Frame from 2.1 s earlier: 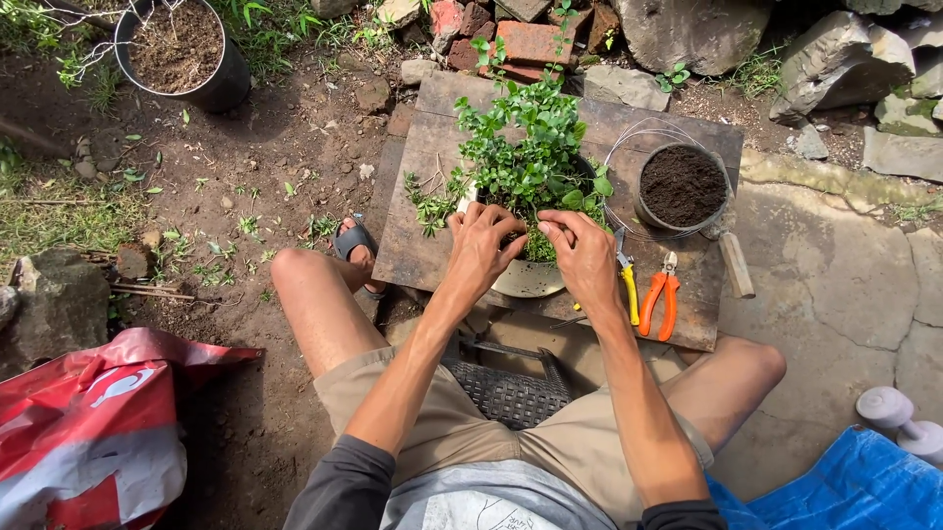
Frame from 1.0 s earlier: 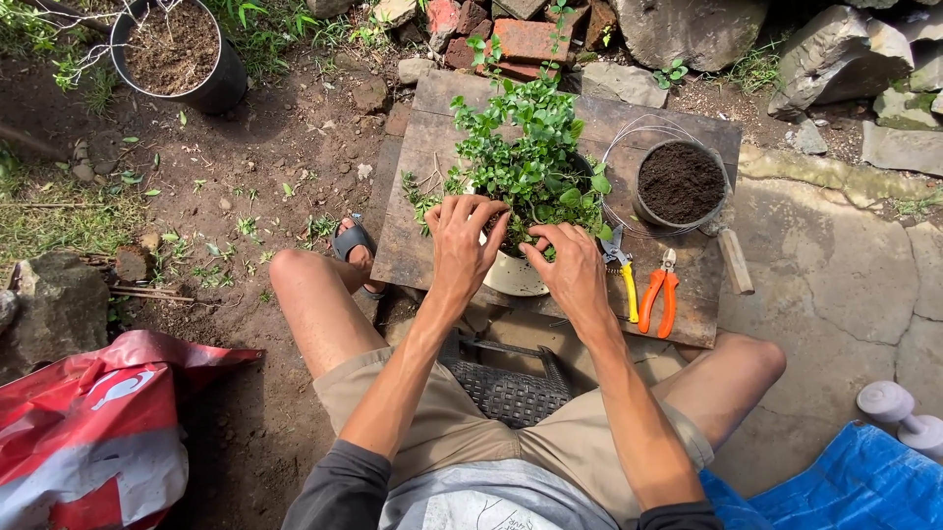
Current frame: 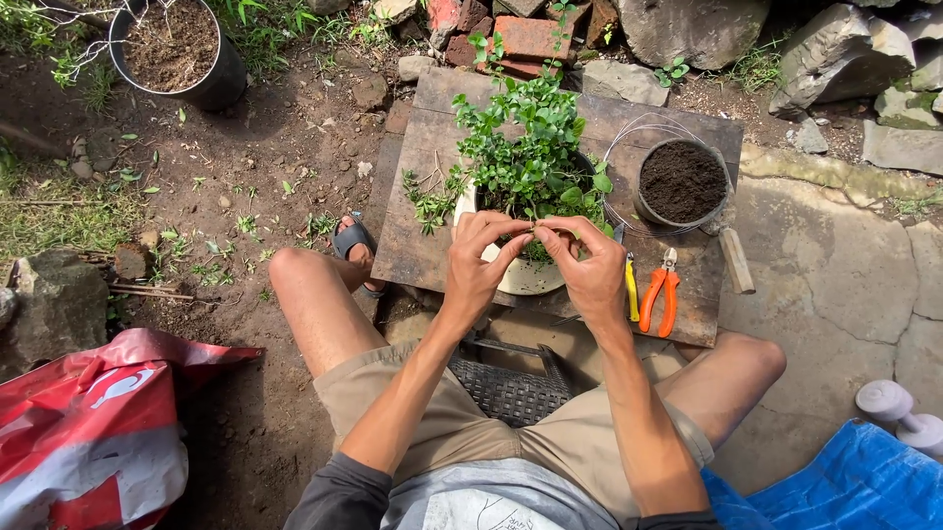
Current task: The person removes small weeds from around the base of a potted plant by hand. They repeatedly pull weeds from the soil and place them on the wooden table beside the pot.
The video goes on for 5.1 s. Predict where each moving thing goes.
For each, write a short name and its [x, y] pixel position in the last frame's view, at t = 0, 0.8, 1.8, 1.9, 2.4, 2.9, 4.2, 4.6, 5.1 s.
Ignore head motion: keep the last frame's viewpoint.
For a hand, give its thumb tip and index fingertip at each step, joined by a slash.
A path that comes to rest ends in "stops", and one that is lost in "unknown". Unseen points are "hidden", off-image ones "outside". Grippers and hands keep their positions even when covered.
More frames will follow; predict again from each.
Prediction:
small broad-leaved weed: hidden hidden hidden hidden hidden hidden [576, 196] [633, 153] hidden
left hand: [530, 238]/[531, 225] [484, 218]/[484, 210] [486, 201]/[482, 204] [487, 200]/[484, 203] [487, 185]/[481, 193] [481, 187]/[475, 197] [488, 217]/[488, 214] [514, 231]/[503, 218] [505, 227]/[503, 223]
right hand: [538, 231]/[538, 224] [634, 161]/[635, 141] [493, 214]/[495, 202] [494, 209]/[498, 201] [516, 212]/[522, 209] [525, 219]/[530, 218] [574, 203]/[573, 197] [629, 164]/[633, 162] [614, 165]/[617, 153]

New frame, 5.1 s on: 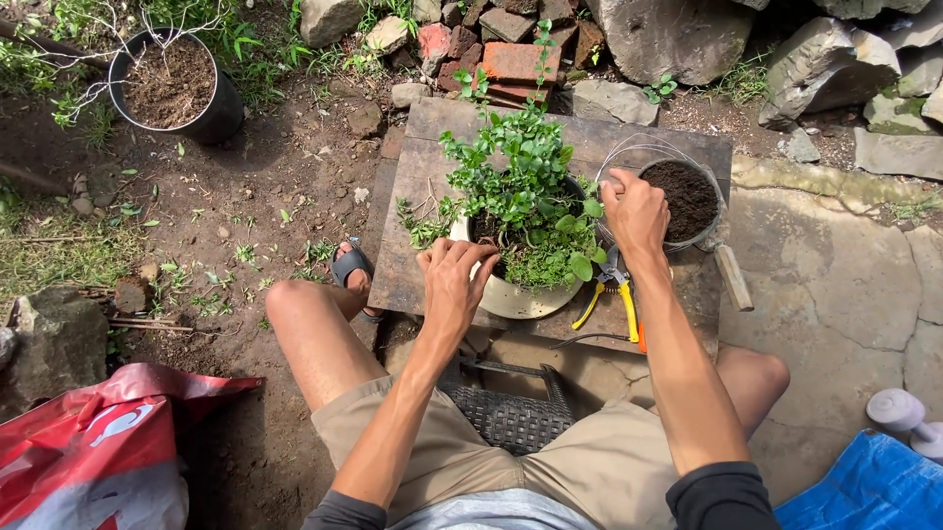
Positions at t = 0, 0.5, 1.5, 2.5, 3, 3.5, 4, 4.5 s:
tiny weed sprig: hidden hidden [515, 254] [520, 254] [536, 238] [630, 191] hidden hidden
left hand: [496, 258]/[494, 254] [497, 253]/[497, 250] [512, 269]/[507, 264] [525, 271]/[515, 267] [521, 272]/[514, 270] [514, 275]/[508, 271] [506, 274]/[501, 260] [471, 271]/[482, 263]
right hand: [603, 190]/[606, 177] [522, 266]/[521, 252] [521, 256]/[523, 250] [523, 249]/[526, 244] [539, 235]/[540, 231] [633, 196]/[638, 191] [618, 211]/[612, 200] [495, 270]/[510, 283]

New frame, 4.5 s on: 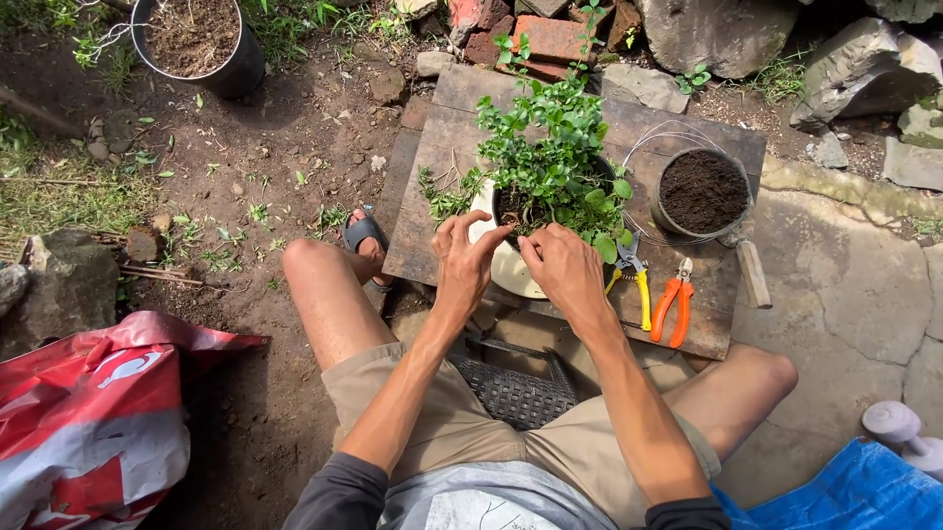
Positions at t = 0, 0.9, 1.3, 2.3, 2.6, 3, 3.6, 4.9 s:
left hand: [497, 241]/[509, 234] [500, 246]/[513, 243] [501, 247]/[514, 243] [500, 249]/[511, 245] [500, 248]/[511, 245] [501, 247]/[516, 241] [501, 247]/[514, 241] [523, 214]/[522, 214]
right hand: [522, 242]/[535, 257] [535, 232]/[536, 229] [516, 216]/[520, 213] [509, 211]/[521, 210] [511, 214]/[522, 217] [531, 212]/[544, 224] [522, 217]/[528, 217] [535, 210]/[556, 205]

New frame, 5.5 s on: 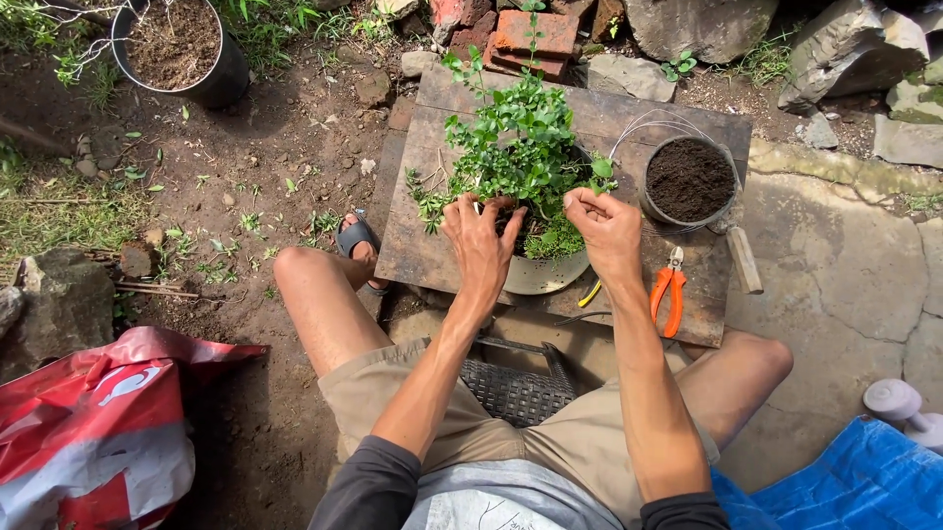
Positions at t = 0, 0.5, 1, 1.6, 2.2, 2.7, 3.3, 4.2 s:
right hand: [565, 201]/[565, 194] [633, 166]/[634, 167] [617, 149]/[614, 147] [538, 212]/[547, 205] [538, 205]/[549, 198] [547, 222]/[550, 214] [544, 215]/[547, 213] [543, 202]/[549, 197]

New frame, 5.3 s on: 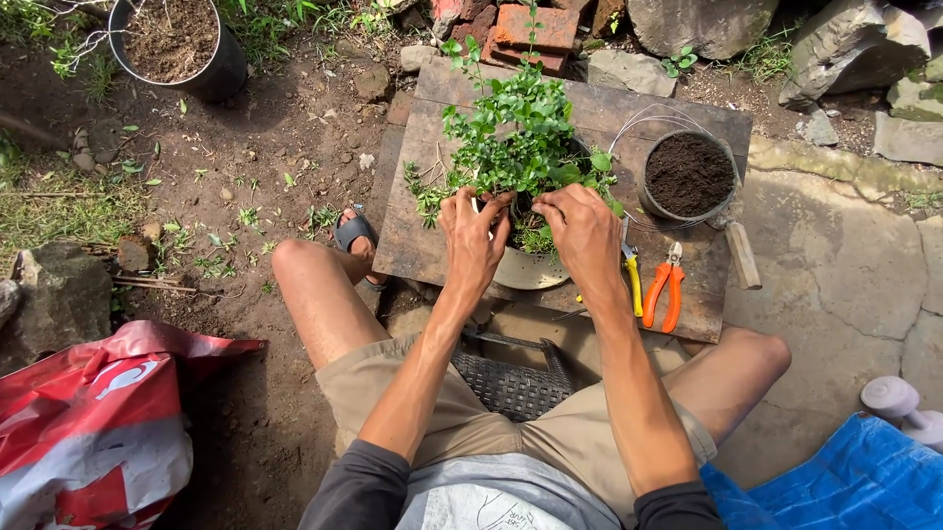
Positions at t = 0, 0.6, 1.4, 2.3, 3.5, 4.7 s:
left hand: [502, 214]/[512, 199] [497, 221]/[501, 214] [500, 220]/[501, 215] [497, 220]/[500, 217] [498, 220]/[499, 218] [512, 231]/[508, 230]
right hand: [537, 207]/[542, 207] [535, 213]/[537, 215] [538, 199]/[540, 202] [527, 218]/[535, 216] [526, 229]/[530, 225] [544, 204]/[545, 203]

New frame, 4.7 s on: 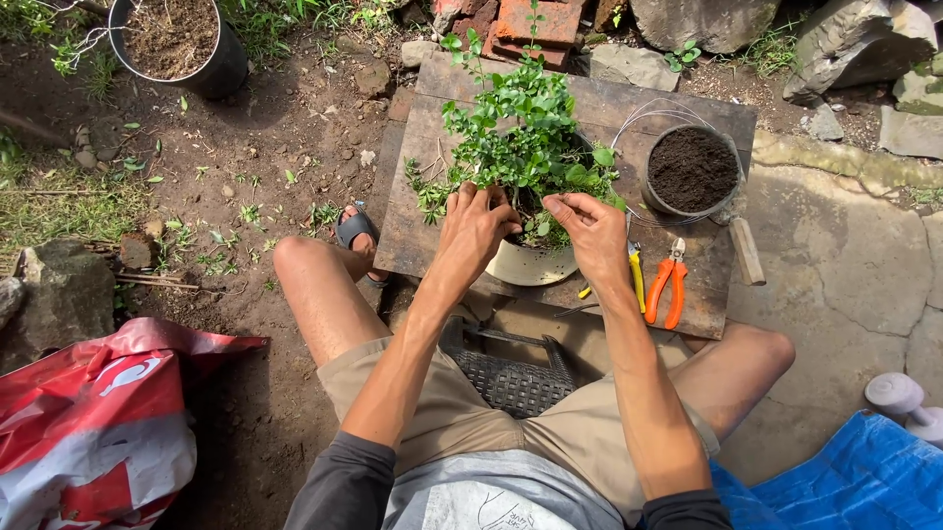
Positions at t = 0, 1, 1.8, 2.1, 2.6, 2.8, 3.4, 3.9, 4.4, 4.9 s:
tiny weed sprig: [544, 203] [527, 210] [626, 143] hidden hidden hidden hidden hidden hidden hidden
left hand: [514, 229]/[509, 228] [524, 212]/[523, 209] [517, 246]/[518, 242] [517, 245]/[518, 243] [512, 242]/[515, 236] [506, 240]/[510, 237] [513, 236]/[514, 235] [533, 233]/[528, 230] [523, 227]/[521, 226] [523, 221]/[519, 223]
right hand: [546, 202]/[547, 200] [521, 228]/[526, 217] [620, 153]/[625, 149] [621, 149]/[624, 133] [543, 225]/[543, 217] [533, 230]/[538, 230] [540, 221]/[544, 227] [540, 215]/[542, 218] [538, 229]/[539, 220] [535, 230]/[537, 219]

